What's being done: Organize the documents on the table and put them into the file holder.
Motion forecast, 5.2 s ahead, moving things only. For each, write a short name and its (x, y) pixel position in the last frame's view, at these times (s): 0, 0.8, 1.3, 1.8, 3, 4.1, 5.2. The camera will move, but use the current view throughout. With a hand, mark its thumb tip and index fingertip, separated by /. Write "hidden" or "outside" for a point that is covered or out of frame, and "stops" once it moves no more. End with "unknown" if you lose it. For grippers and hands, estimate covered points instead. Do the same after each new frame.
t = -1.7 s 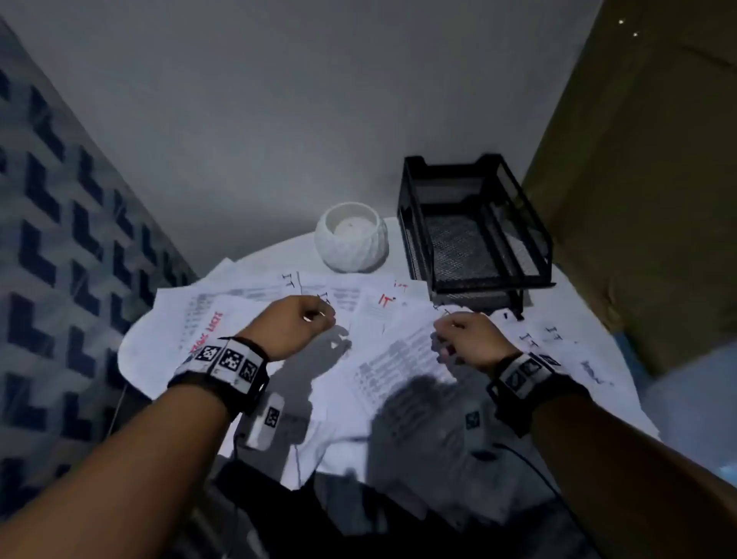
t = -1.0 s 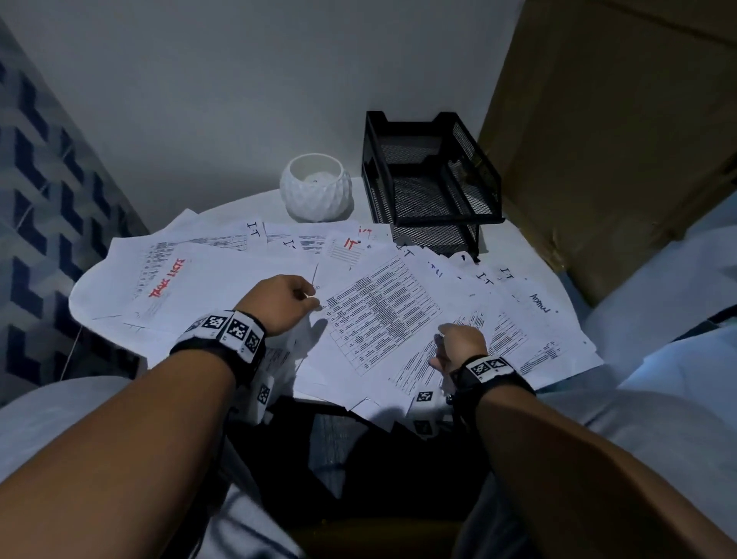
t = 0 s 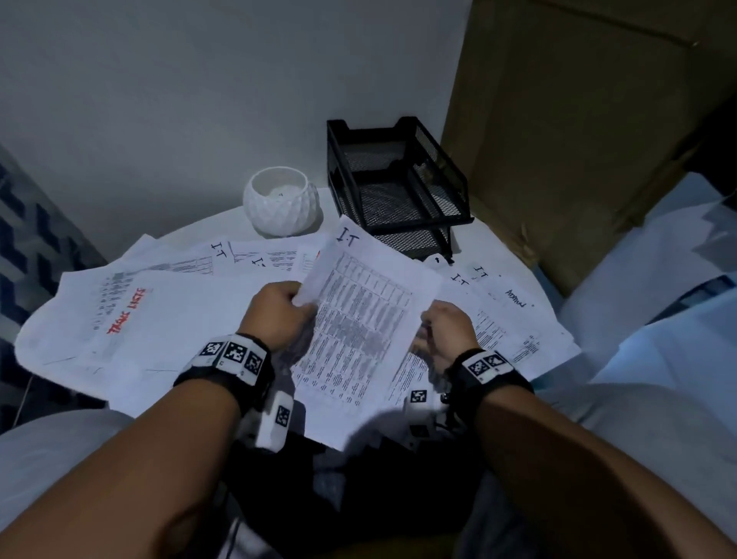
printed sheet marked IT: (357, 334) (313, 324) (313, 327) (310, 331) (257, 298) (306, 259) hidden
printed sheet marked ADMIN in blue: (417, 363) (398, 342) (391, 340) (382, 342) (405, 312) (345, 319) (310, 323)
left hand: (314, 305)/(313, 304) (282, 295)/(284, 296) (277, 294)/(281, 292) (276, 302)/(277, 299) (191, 283)/(210, 274) (281, 299)/(291, 291) (234, 314)/(253, 313)
right hand: (423, 325)/(425, 318) (435, 333)/(439, 335) (425, 322)/(428, 331) (409, 313)/(421, 318) (428, 296)/(438, 290) (446, 321)/(445, 328) (456, 347)/(464, 339)

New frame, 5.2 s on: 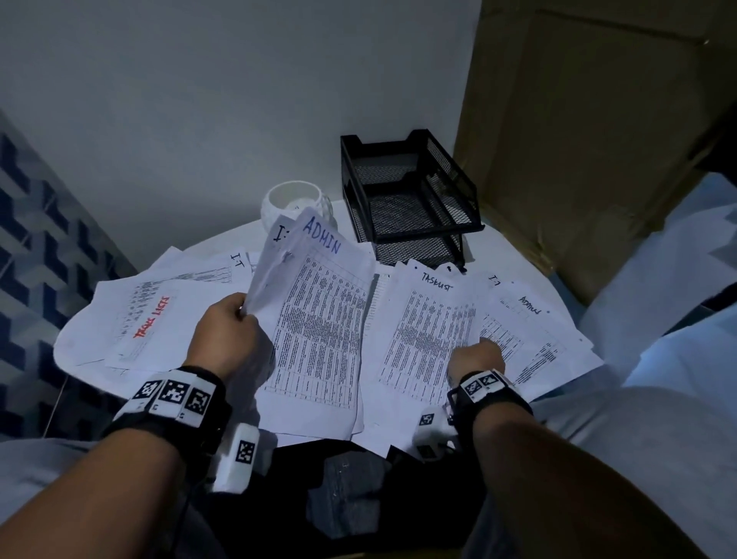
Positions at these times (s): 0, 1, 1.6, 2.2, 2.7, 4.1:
printed sheet marked ADMIN in blue: (317, 328) (291, 309) (275, 288) hidden hidden hidden
printed sheet marked Tasklist in black: (424, 352) (392, 319) (346, 349) (334, 327) (332, 321) (283, 297)
printed sheet marked I.T: (497, 328) (497, 328) (497, 328) (497, 328) (440, 344) (393, 291)
left hand: (244, 318)/(262, 317) (226, 329)/(254, 307) (234, 337)/(261, 321) (274, 320)/(284, 304) (276, 313)/(290, 301) (224, 290)/(240, 286)
right hand: (467, 356)/(476, 348) (429, 321)/(426, 313) (386, 346)/(383, 340) (396, 332)/(405, 326) (469, 391)/(475, 380) (459, 300)/(458, 304)

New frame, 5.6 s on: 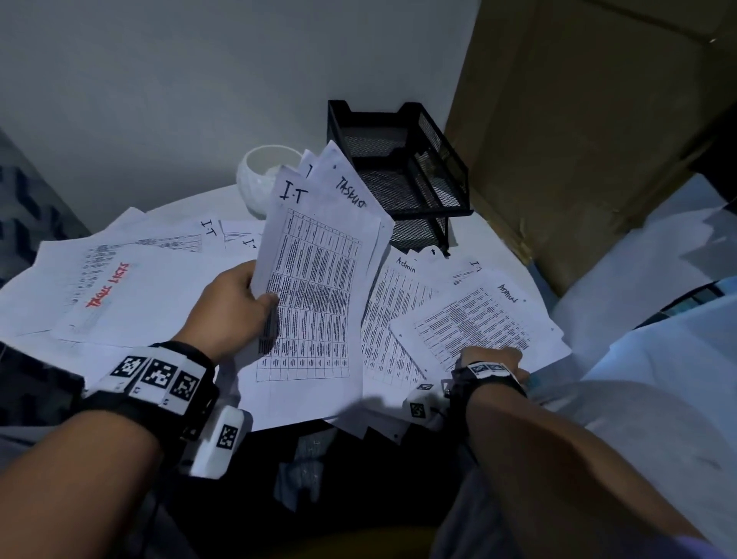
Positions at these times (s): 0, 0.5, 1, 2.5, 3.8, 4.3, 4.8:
printed sheet marked Tasklist in black: (363, 242) (370, 247) (378, 234) hidden hidden hidden hidden
papers with top sheet marked ADMIN in black: hidden hidden (464, 316) (332, 279) (329, 282) (263, 208) (372, 162)
left hand: (273, 290)/(277, 281) (278, 292)/(283, 283) (279, 291)/(285, 282) (285, 265)/(291, 254) (272, 271)/(279, 272) (204, 195)/(199, 225) (244, 194)/(242, 208)

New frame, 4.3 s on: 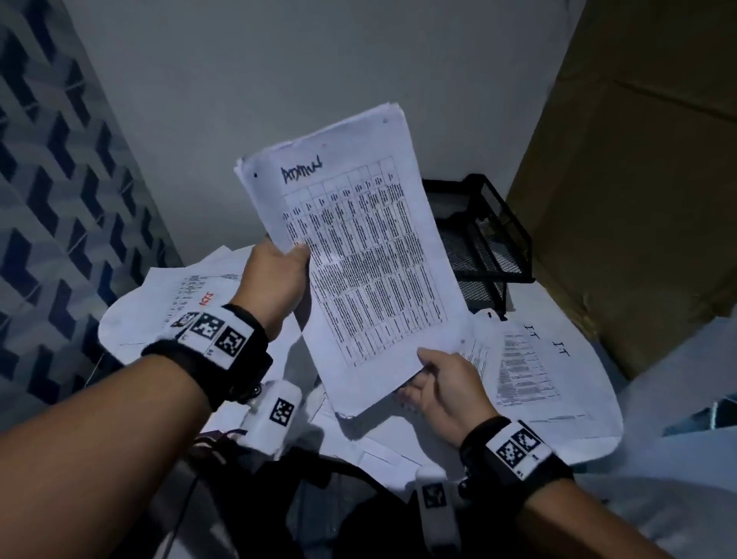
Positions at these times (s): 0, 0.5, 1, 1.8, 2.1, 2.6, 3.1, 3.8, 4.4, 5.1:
papers with top sheet marked ADMIN in black: (355, 263) (441, 228) (443, 218) (451, 223) stops
printed sheet marked Admin: (436, 382) (436, 382) (436, 382) (436, 382) (426, 372) (425, 374) (432, 384) (384, 358) (327, 315) (354, 320)
sheet marked IT in red: hidden (364, 360) (364, 360) (364, 360) (364, 360) (364, 360) (364, 360) (381, 373) (395, 384) (459, 332)
left hand: (302, 246)/(296, 271) (336, 248)/(331, 260) (319, 253)/(317, 255) (354, 305)/(350, 310) (361, 325)/(356, 327) (356, 323)/(352, 324) (351, 318)/(349, 322) (355, 345)/(348, 323) (300, 281)/(303, 282) (321, 292)/(320, 295)
right hand: (416, 358)/(411, 364) (502, 294)/(499, 287) (475, 247)/(481, 254) (468, 359)/(501, 370) (457, 405)/(506, 380) (449, 403)/(486, 388) (483, 404)/(482, 405) (439, 375)/(451, 370) (410, 375)/(426, 367) (471, 343)/(457, 316)

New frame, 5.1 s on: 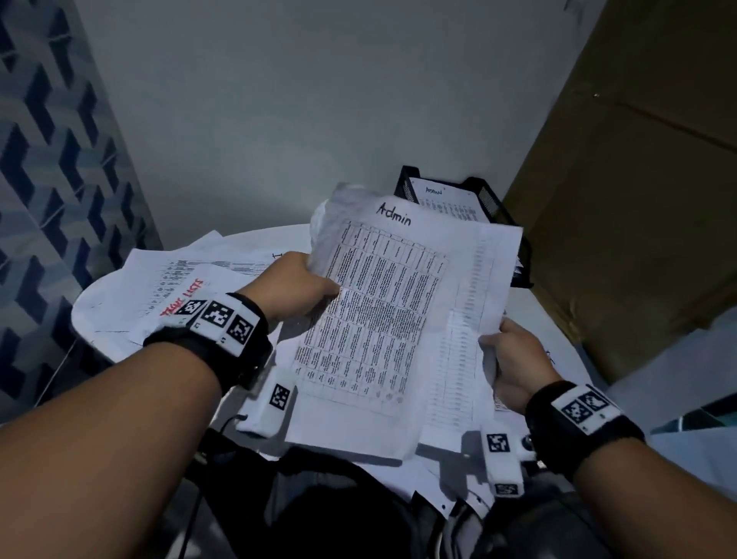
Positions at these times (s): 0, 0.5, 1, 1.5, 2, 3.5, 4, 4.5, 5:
printed sheet marked Admin: (366, 317) (387, 347) (374, 362) (376, 365) (381, 349) (398, 330) (393, 337) (386, 320) (366, 299)
sheet marked IT in red: (466, 334) (397, 239) (387, 250) (385, 257) (399, 242) (457, 223) (447, 232) (436, 212) (403, 188)
sheet marked TASK LISTS in red: (207, 290) (207, 290) (245, 323) (251, 325) (253, 302) (419, 237) (415, 237) (400, 216) hidden
printed sheet marked I.T: (501, 368) (501, 368) (501, 368) (501, 368) (501, 368) (501, 368) (501, 368) (501, 379) (524, 334)
left hand: (336, 286)/(333, 289) (353, 310)/(345, 288) (239, 359)/(215, 358) (241, 360)/(235, 345) (204, 316)/(206, 301) (382, 311)/(372, 316) (380, 316)/(364, 321) (369, 300)/(355, 306) (343, 281)/(334, 289)
right hand: (481, 346)/(467, 318) (430, 338)/(423, 318) (421, 349)/(416, 332) (419, 354)/(413, 337) (424, 342)/(418, 324) unknown

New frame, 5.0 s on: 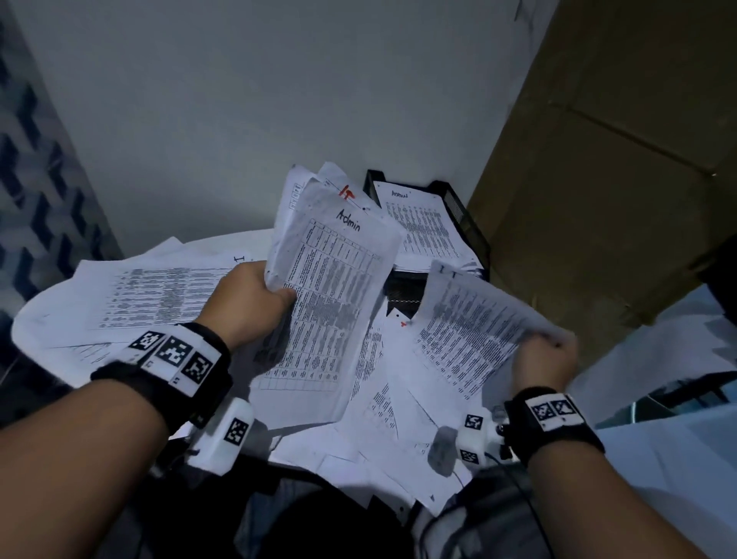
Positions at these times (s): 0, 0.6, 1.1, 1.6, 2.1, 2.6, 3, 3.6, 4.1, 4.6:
printed sheet marked Admin: (320, 305) (328, 256) hidden hidden hidden hidden hidden hidden hidden hidden
printed sheet marked I.T: (466, 337) (403, 343) (377, 346) (359, 344) (353, 331) (300, 278) (355, 260) (362, 214) hidden hidden
papers with top sheet marked I.T: (512, 377) (512, 377) (512, 377) (457, 384) (464, 385) (442, 312) (429, 319) (413, 294) (397, 280) (373, 322)
left hand: (292, 288)/(283, 297) (336, 308)/(344, 312) (323, 329)/(317, 342) (314, 319)/(304, 333) (314, 308)/(313, 321) (255, 268)/(269, 278) (316, 280)/(313, 290) (337, 299)/(333, 309) (336, 298)/(336, 282) (325, 302)/(328, 271)
right hand: (541, 338)/(542, 326) (457, 314)/(463, 315) (448, 334)/(449, 331) (470, 399)/(524, 397) (533, 385)/(535, 387) (468, 287)/(468, 283) (499, 266)/(496, 250) (484, 257)/(524, 256) (442, 291)/(441, 292) (419, 323)/(422, 298)

